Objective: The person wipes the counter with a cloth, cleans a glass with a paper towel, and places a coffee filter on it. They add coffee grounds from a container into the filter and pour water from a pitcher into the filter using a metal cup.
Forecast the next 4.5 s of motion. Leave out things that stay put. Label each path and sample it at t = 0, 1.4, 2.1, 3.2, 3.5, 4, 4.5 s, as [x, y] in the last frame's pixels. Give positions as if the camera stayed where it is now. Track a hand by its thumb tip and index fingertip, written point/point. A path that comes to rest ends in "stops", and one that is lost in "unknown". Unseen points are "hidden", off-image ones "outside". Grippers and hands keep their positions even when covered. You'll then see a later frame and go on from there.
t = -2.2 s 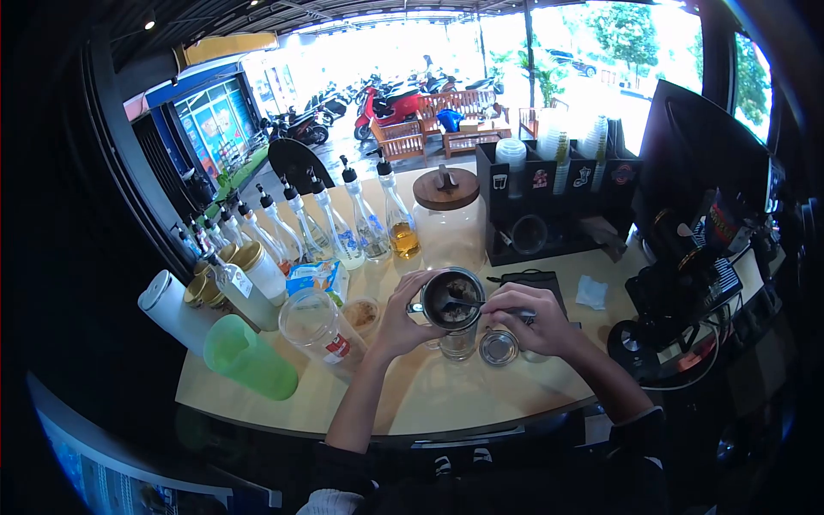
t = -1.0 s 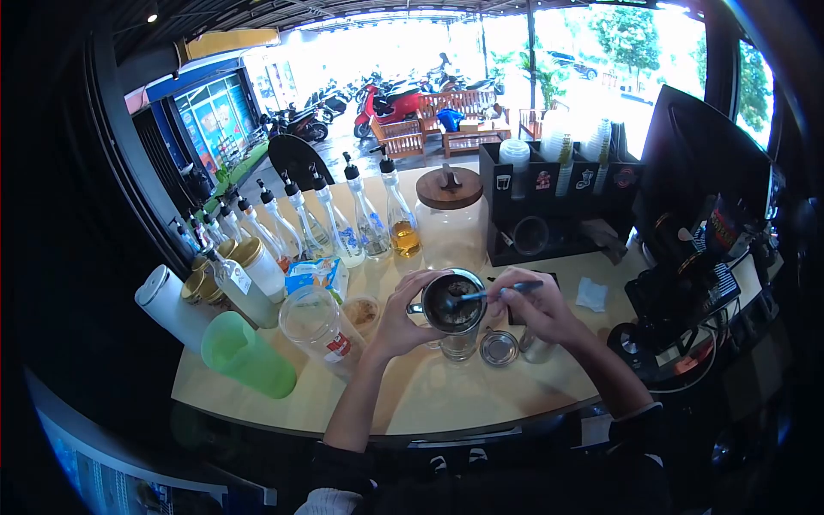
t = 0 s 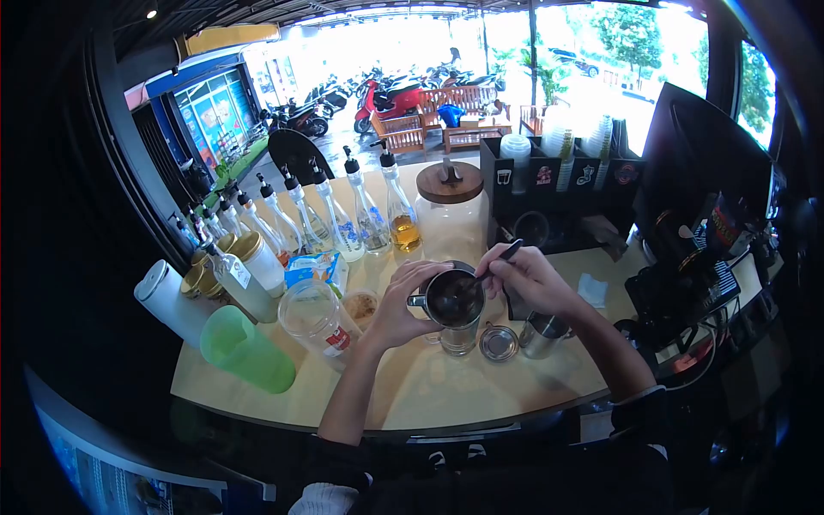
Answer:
metal spoon: [484, 274] [471, 265] [467, 259] [457, 267] [459, 270] [464, 267] [472, 266]
left hand: [449, 320]/[448, 263] [450, 323]/[448, 268] [450, 324]/[446, 269] [449, 324]/[442, 269] [447, 324]/[442, 268] [453, 322]/[438, 265] [452, 312]/[427, 261]
right hand: [495, 254]/[484, 265] [471, 258]/[467, 269] [463, 252]/[463, 264] [452, 256]/[457, 268] [460, 261]/[459, 271] [465, 257]/[462, 262] [478, 245]/[473, 252]

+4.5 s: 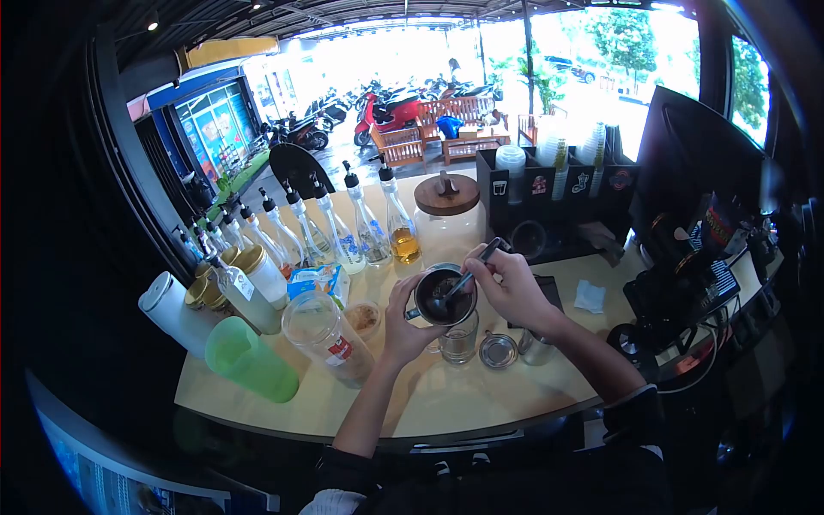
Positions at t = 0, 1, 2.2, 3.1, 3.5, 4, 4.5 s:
metal drip coffee filter: [445, 296] [447, 305] [457, 311] stops
metal spoon: [467, 276] [470, 271] [471, 285] [433, 287] [423, 287] stops
stainless steel pitcher: [538, 344] [538, 344] [538, 344] [545, 337] [546, 326] [514, 271] [493, 263]
left hand: [451, 321]/[425, 272] [448, 328]/[436, 275] [451, 328]/[425, 278] [441, 284]/[438, 279] [425, 278]/[423, 274] stops
right hand: [473, 255]/[468, 262] [471, 256]/[467, 265] [474, 277]/[477, 275] [571, 325]/[567, 330] [574, 305]/[570, 317] [535, 233]/[542, 247] [497, 232]/[516, 238]

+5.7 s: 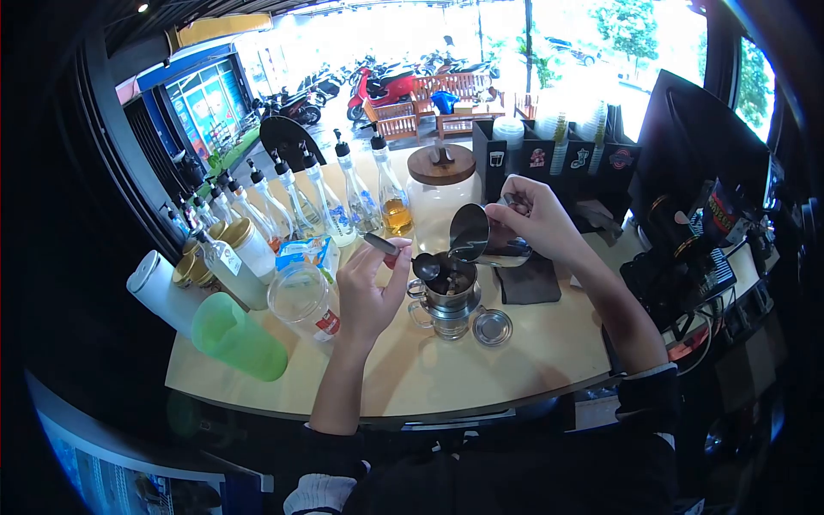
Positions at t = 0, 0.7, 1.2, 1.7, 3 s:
metal spoon: [402, 255] [402, 255] [408, 258] [400, 259] [421, 260]
stainless steel pitcher: [488, 236] [493, 226] hidden hidden [540, 305]
left hand: [406, 247]/[404, 240] [406, 249]/[404, 241] [413, 252]/[412, 242] [405, 253]/[404, 242] [425, 256]/[420, 252]

